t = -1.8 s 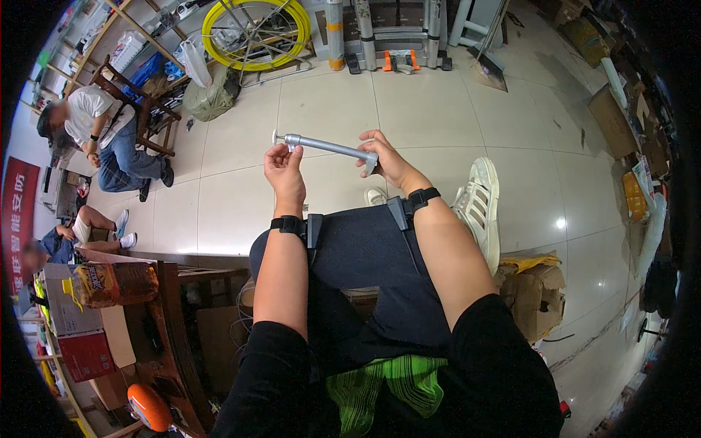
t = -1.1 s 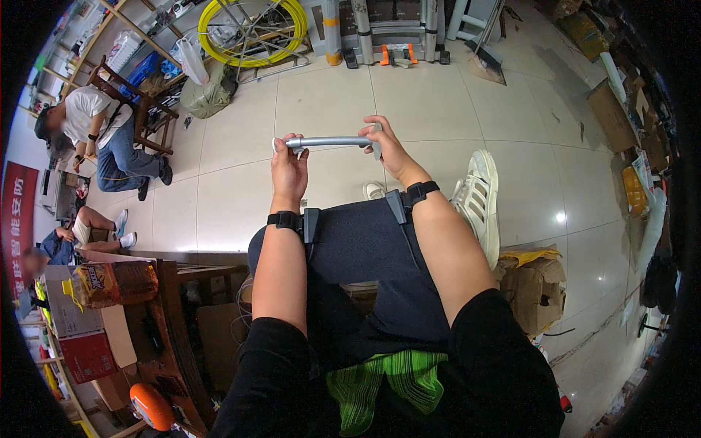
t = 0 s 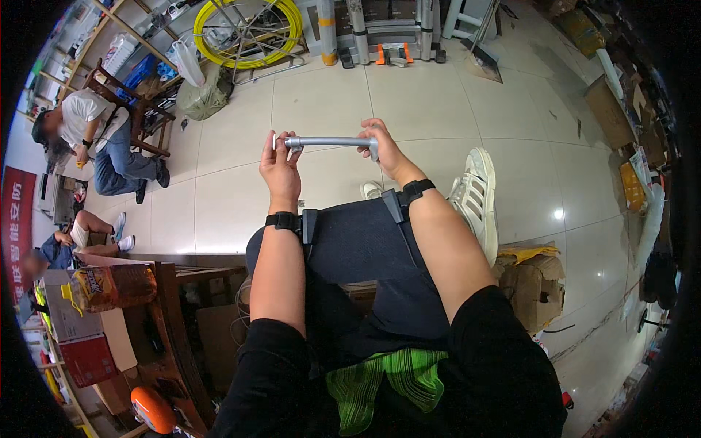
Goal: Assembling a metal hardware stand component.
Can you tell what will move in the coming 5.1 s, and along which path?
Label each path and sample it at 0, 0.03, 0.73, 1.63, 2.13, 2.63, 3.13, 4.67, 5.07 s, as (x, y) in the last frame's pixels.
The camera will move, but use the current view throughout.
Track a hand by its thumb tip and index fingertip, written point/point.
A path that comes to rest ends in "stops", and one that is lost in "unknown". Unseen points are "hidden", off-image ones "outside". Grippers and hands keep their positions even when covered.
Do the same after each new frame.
silver metal camera bracket: (325, 140) (325, 141) (325, 139) (322, 138) (335, 144) (335, 143) (345, 105) (344, 136) (344, 133)
left hand: (279, 141)/(275, 130) (279, 142)/(274, 131) (284, 142)/(295, 137) (290, 142)/(282, 136) (259, 149)/(288, 149) (259, 152)/(289, 150) (244, 158)/(284, 132) (322, 144)/(314, 145) (297, 139)/(315, 134)
right hand: (371, 128)/(363, 125) (370, 128)/(362, 126) (370, 125)/(363, 126) (369, 123)/(356, 136) (374, 127)/(367, 120) (376, 126)/(370, 120) (388, 115)/(374, 114) (384, 121)/(380, 123) (387, 120)/(379, 122)

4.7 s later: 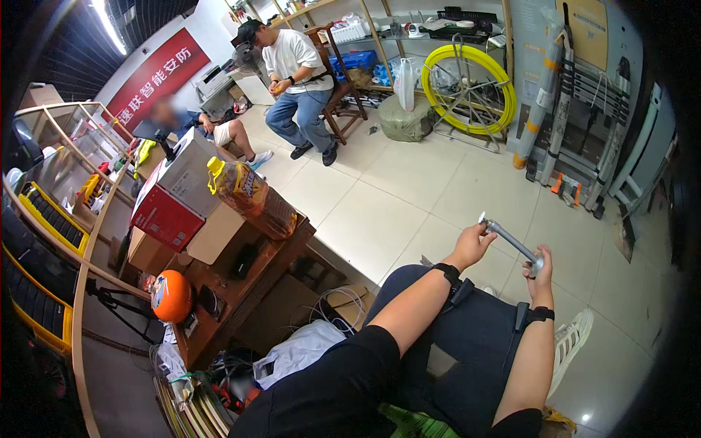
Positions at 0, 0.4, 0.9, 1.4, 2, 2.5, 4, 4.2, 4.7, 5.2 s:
silver metal camera bracket: (512, 240) (514, 238) (505, 235) (507, 239) (509, 235) (507, 236) (501, 242) (500, 241) (497, 246) (494, 249)
left hand: (495, 235)/(488, 231) (482, 219)/(493, 224) (475, 215)/(483, 215) (475, 214)/(479, 211) (469, 209)/(476, 207) (468, 210)/(473, 206) (488, 228)/(478, 224) (484, 220)/(475, 225) (471, 216)/(467, 225) (469, 226)/(467, 234)
right hand: (544, 247)/(539, 246) (547, 247)/(539, 246) (540, 244)/(533, 243) (541, 247)/(535, 244) (541, 245)/(534, 242) (543, 246)/(533, 242) (537, 245)/(529, 246) (535, 244)/(529, 245) (528, 251)/(528, 250) (524, 258)/(527, 245)

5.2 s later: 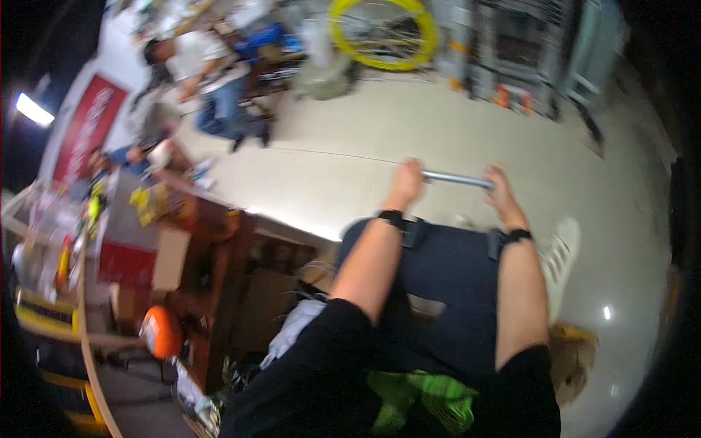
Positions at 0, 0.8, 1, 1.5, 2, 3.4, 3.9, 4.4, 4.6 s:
silver metal camera bracket: (451, 178) (461, 181) (461, 181) (458, 179) (464, 178) (469, 173) (477, 161) (471, 176) (475, 178)
left hand: (417, 162)/(418, 171) (428, 161)/(428, 173) (427, 162)/(428, 173) (424, 160)/(426, 171) (429, 160)/(432, 170) (438, 155)/(436, 163) (431, 152)/(439, 161) (436, 161)/(437, 173) (440, 162)/(442, 173)
right hand: (486, 180)/(487, 165) (499, 178)/(498, 175) (498, 178)/(497, 174) (497, 175)/(494, 172) (499, 177)/(499, 173) (503, 170)/(502, 170) (512, 168)/(507, 168) (505, 175)/(503, 172) (509, 177)/(506, 175)

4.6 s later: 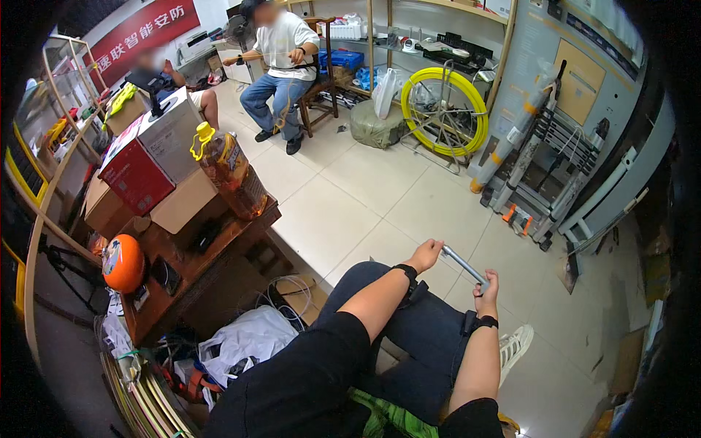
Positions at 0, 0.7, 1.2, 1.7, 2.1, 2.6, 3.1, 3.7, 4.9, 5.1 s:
left hand: (441, 240)/(437, 249) (439, 234)/(437, 234) (439, 239)/(438, 241) (445, 243)/(445, 241) (438, 242)/(433, 250) (443, 244)/(442, 246) (447, 245)/(447, 242) (441, 238)/(438, 249) stops

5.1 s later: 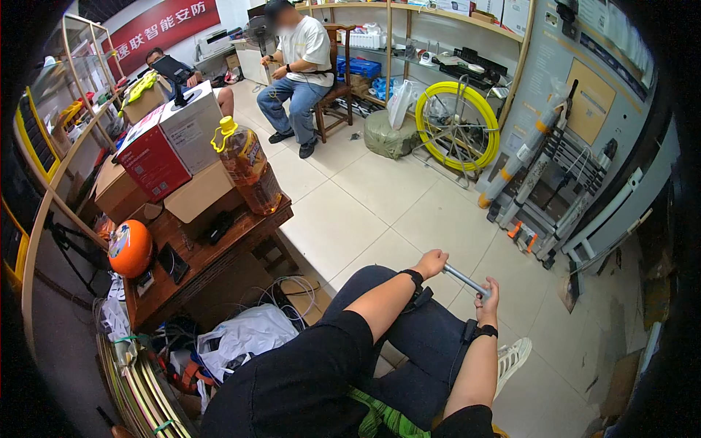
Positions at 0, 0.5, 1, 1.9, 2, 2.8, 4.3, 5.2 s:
silver metal camera bracket: (463, 279) (460, 278) (460, 278) (453, 276) (452, 274) (461, 267) (451, 272) (463, 264)
left hand: (447, 254)/(443, 260) (441, 252)/(437, 262) (441, 254)/(438, 262) (434, 265)/(430, 266) (432, 260)/(428, 262) (432, 228)/(443, 235) (430, 245)/(426, 253) (444, 240)/(448, 245)
right hand: (493, 281)/(488, 279) (490, 279)/(486, 276) (490, 281)/(487, 279) (484, 284)/(481, 283) (483, 280)/(479, 280) stops

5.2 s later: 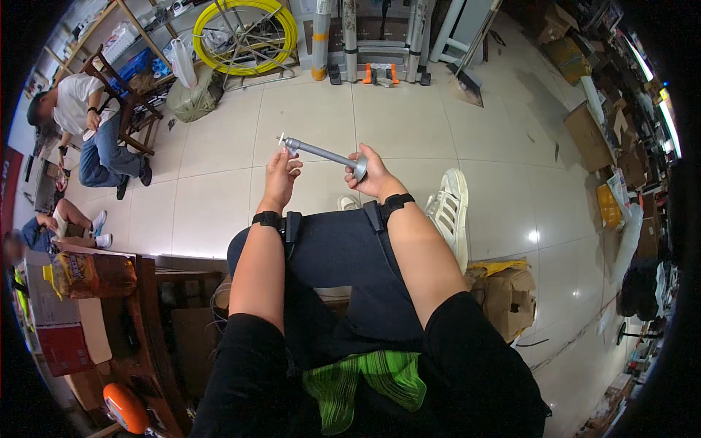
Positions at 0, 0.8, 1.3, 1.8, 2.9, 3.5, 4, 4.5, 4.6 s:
silver metal camera bracket: (323, 153) (317, 156) (324, 150) (324, 151) (317, 166) (318, 167) (318, 166) (322, 160) (322, 151)
left hand: (283, 150)/(292, 150) (290, 152)/(286, 150) (289, 152)/(282, 144) (283, 148)/(287, 146) (240, 163)/(275, 173) (243, 162)/(274, 174) (244, 164)/(274, 175) (240, 159)/(276, 158) (249, 155)/(275, 154)
right hand: (361, 145)/(352, 158) (354, 149)/(346, 164) (358, 149)/(354, 140) (364, 146)/(363, 129) (357, 151)/(350, 138) (357, 152)/(351, 140) (357, 152)/(351, 141) (359, 150)/(355, 140) (362, 146)/(358, 137)

